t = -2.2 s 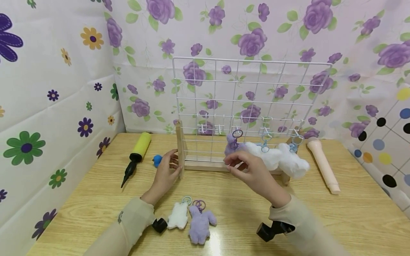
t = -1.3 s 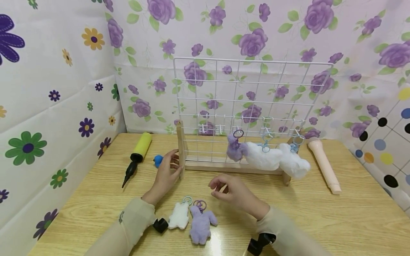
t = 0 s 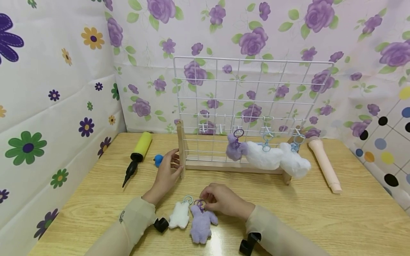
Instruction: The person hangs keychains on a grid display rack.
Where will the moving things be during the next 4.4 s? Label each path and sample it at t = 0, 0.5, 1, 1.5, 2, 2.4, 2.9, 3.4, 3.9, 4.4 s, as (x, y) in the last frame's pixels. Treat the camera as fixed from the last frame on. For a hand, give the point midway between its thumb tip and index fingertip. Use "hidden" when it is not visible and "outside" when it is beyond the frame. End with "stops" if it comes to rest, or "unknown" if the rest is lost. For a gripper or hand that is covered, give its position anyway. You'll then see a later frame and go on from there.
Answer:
purple plush keychain: (201, 224) (202, 224) (201, 224) (201, 224) (202, 225) (205, 221) (208, 212) (213, 198) (215, 180) (220, 164)
right hand: (200, 201) (199, 202) (201, 202) (201, 200) (203, 196) (205, 194) (209, 189) (211, 179) (215, 161) (219, 142)

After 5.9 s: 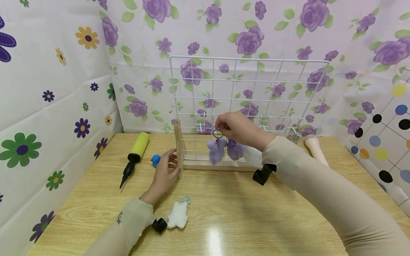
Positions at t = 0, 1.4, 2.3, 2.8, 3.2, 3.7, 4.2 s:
right hand: (216, 130) (211, 142) (199, 168) (193, 179) (190, 187) (187, 191) (185, 195)

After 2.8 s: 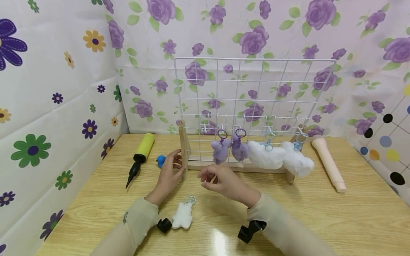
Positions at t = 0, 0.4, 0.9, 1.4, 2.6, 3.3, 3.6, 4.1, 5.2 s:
small white plush keychain: (183, 215) (183, 215) (183, 215) (183, 215) (183, 214) (184, 215) (184, 215) (186, 214) (200, 195)
right hand: (198, 180) (195, 187) (192, 192) (190, 196) (190, 199) (191, 194) (192, 193) (193, 192) (196, 173)

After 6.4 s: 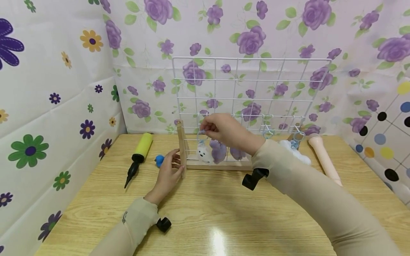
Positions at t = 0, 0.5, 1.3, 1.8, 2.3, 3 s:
right hand: (201, 133) (202, 129) (202, 129) (203, 127) (206, 125) (221, 135)

